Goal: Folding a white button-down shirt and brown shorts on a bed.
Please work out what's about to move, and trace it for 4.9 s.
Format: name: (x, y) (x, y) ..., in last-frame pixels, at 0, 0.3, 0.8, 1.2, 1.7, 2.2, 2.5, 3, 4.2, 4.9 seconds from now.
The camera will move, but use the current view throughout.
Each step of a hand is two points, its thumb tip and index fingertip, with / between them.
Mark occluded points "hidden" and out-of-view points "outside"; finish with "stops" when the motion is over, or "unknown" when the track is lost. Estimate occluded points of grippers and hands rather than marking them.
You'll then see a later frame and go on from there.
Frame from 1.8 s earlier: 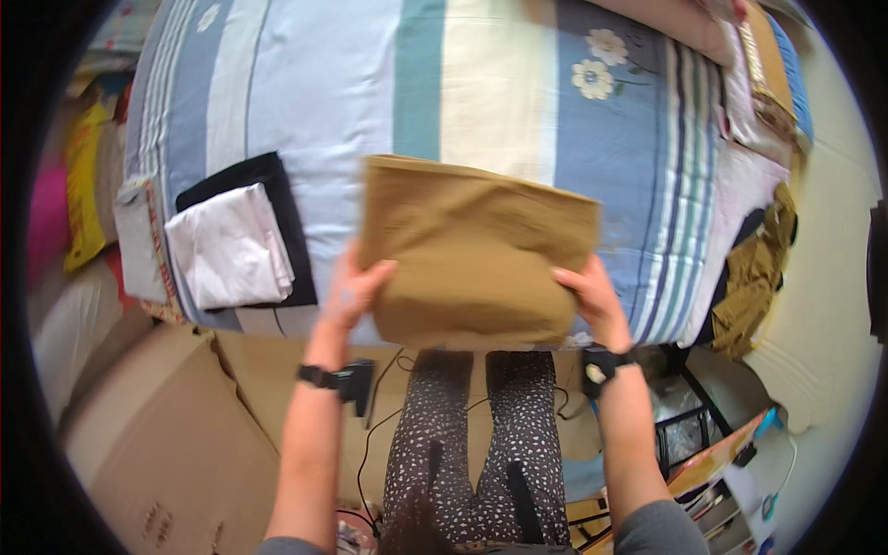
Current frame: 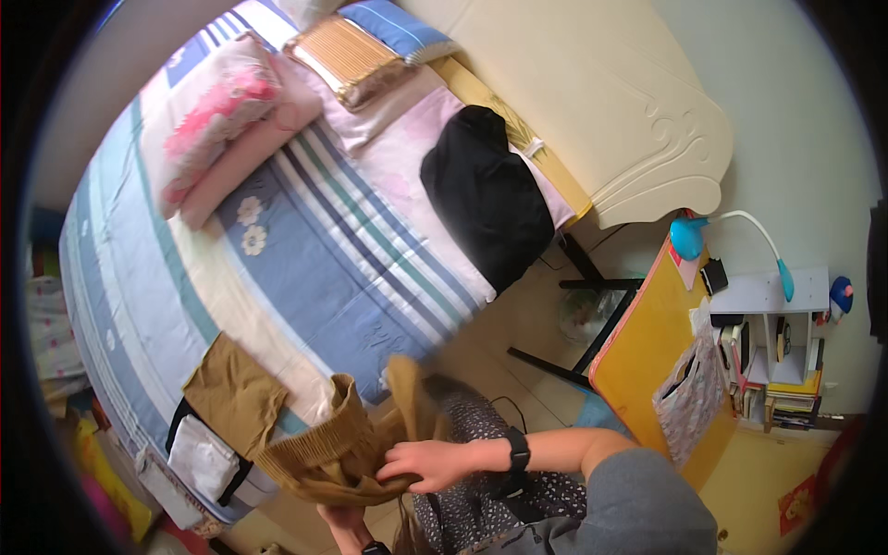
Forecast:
brown elastic-waist shorts: (347, 451) outside outside outside outside outside outside outside hidden hidden
left hand: (318, 488)/(326, 454) outside outside outside unknown
right hand: (409, 481)/(381, 471) outside/(335, 535) outside outside outside outside (260, 486)/(239, 462) outside/(237, 541) unknown

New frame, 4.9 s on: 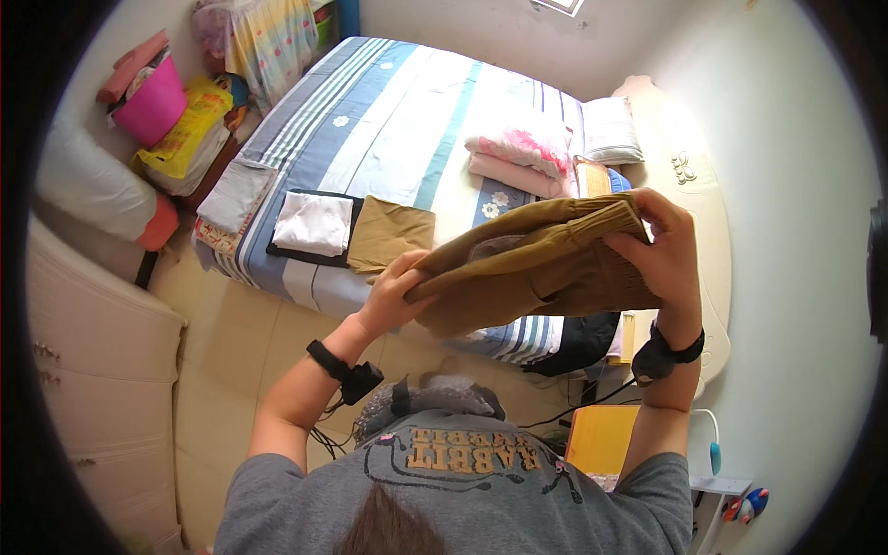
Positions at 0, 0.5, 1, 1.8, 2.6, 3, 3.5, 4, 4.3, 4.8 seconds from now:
brown elastic-waist shorts: (534, 266) (471, 254) (479, 271) (480, 270) (471, 286) stops
left hand: (431, 291)/(431, 271) (353, 235)/(352, 230) (391, 259)/(386, 253) (430, 282)/(429, 281) (438, 232)/(426, 230) (441, 227)/(437, 224) (462, 233)/(465, 218) (453, 239)/(457, 224) (429, 291)/(420, 274) (414, 290)/(401, 277)
right hand: (606, 239)/(613, 206) (597, 272)/(602, 257) (584, 286)/(587, 270) (541, 307)/(539, 302) (527, 264)/(527, 259) (531, 264)/(534, 261) (503, 281)/(513, 264) (506, 280)/(514, 264) (535, 274)/(543, 271) (541, 261)/(548, 253)

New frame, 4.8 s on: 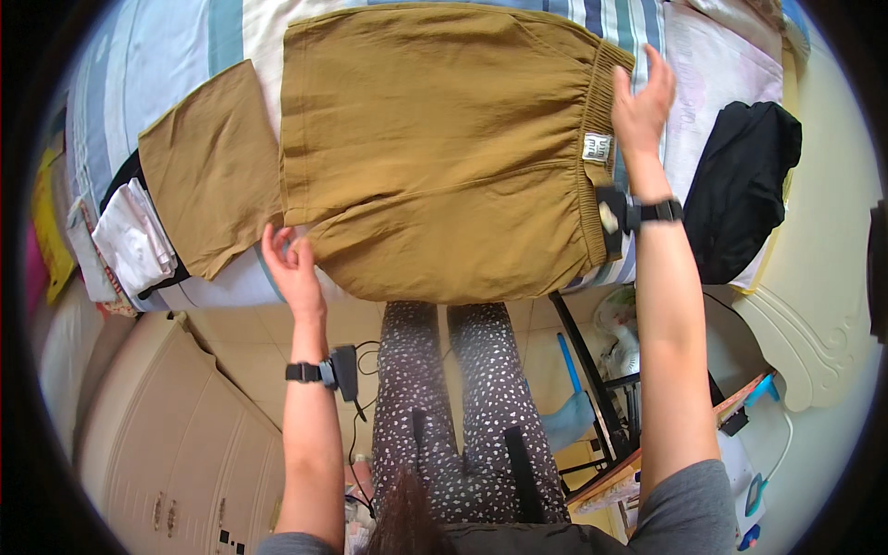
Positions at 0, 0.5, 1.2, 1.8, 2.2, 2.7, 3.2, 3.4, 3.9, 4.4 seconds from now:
brown elastic-waist shorts: (451, 160) (431, 175) (445, 174) (443, 168) (440, 185) (438, 191) (444, 123) (445, 114) (441, 109) (434, 99)
left hand: (308, 239)/(274, 223) (303, 233)/(303, 223) (309, 257)/(304, 251) (407, 329)/(402, 319) (396, 362)/(395, 351) (364, 382)/(380, 374) (272, 92)/(289, 83) (252, 78)/(273, 62) (274, 175)/(252, 161) (325, 203)/(327, 198)
right hand: (623, 69)/(645, 49) (389, 364)/(370, 344) (589, 266)/(592, 239) (623, 241)/(630, 224) (574, 236)/(556, 205) (603, 243)/(562, 232) (603, 142)/(592, 136) (630, 140)/(623, 126) (619, 116)/(612, 104) (621, 117)/(617, 105)

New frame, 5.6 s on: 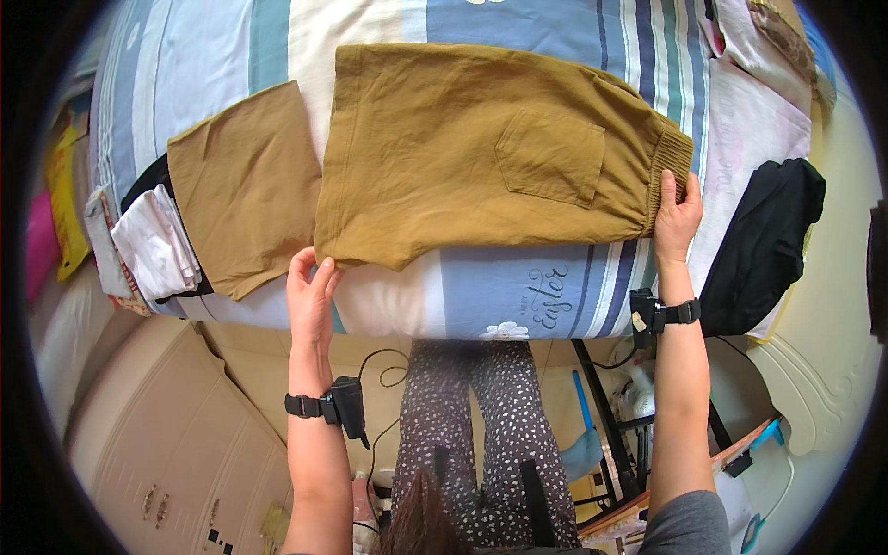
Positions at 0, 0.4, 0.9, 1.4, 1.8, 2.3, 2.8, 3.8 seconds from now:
folded tan-brown garment: (246, 187) (246, 187) (246, 187) (257, 195) (319, 223) (535, 222) (521, 223) (276, 216)
brown elastic-waist shorts: (486, 153) (483, 170) (488, 209) (474, 205) (474, 205) (474, 205) (374, 206) (409, 153)
left hand: (324, 253)/(323, 248) (344, 261)/(335, 240) (213, 273)/(209, 272) (224, 266)/(227, 259) (247, 371)/(241, 344) (390, 302)/(361, 269) (384, 213)/(356, 179) (308, 260)/(300, 219)
right hand: (668, 171)/(669, 168) (686, 176)/(685, 153) (644, 199)/(659, 166) (273, 186)/(281, 161) (433, 271)/(442, 198) (629, 235)/(641, 209) (646, 249)/(646, 219) (777, 261)/(788, 257)

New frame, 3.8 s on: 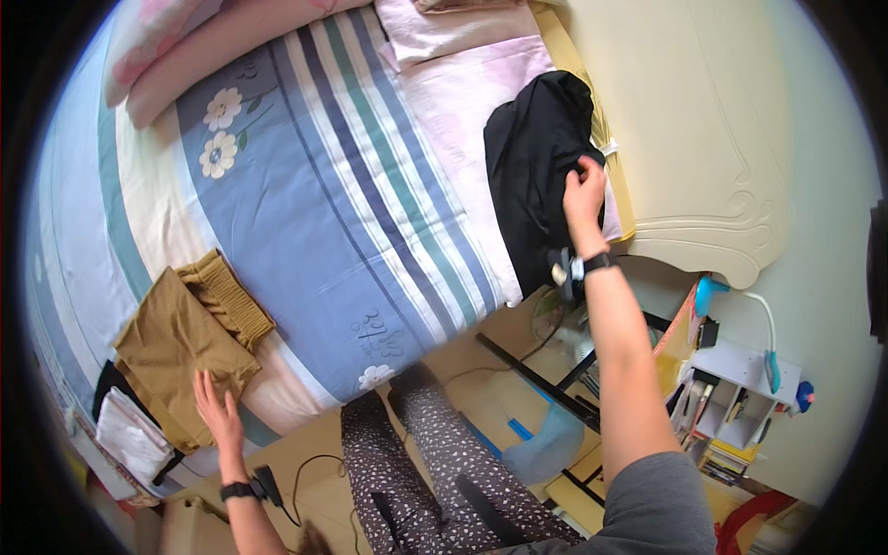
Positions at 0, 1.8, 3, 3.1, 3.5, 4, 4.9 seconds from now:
black trousers: (538, 166) outside hidden hidden hidden hidden hidden
left hand: (225, 396)/(204, 371) outside unknown
right hand: (570, 172)/(581, 160) outside unknown

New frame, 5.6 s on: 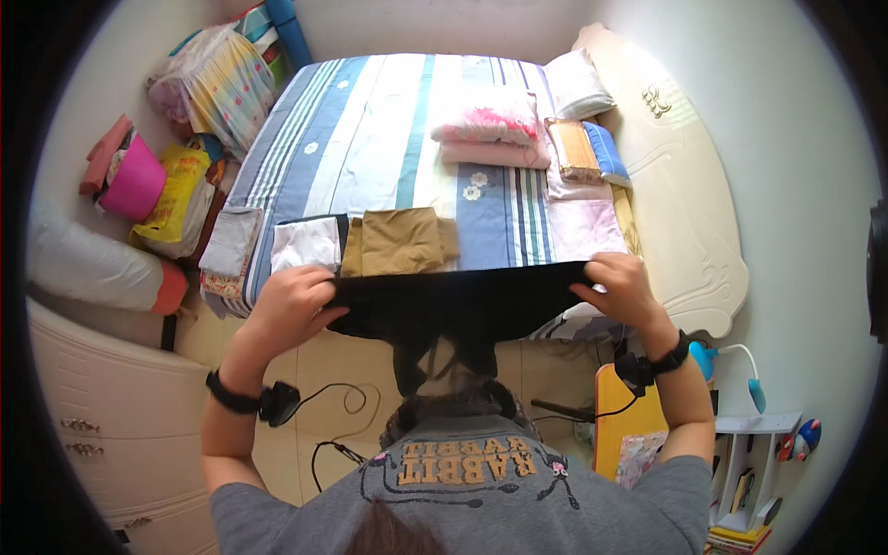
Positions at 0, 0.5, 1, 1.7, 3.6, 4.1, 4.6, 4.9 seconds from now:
black trousers: (451, 308) (446, 293) (447, 254) (442, 282) (550, 270) (488, 290) (474, 308) (467, 309)
left hand: (338, 310)/(322, 300) (349, 258)/(349, 245) (445, 204)/(434, 195) (416, 228)/(395, 170) (330, 339)/(330, 335) (371, 254)/(382, 235) (346, 296)/(332, 296) (347, 293)/(336, 297)
right hand: (579, 285)/(600, 281) (561, 245)/(568, 242) (452, 205)/(453, 213) (429, 227)/(459, 195) (718, 169)/(721, 177) (622, 243)/(629, 240) (596, 295)/(594, 298) (544, 307)/(543, 314)

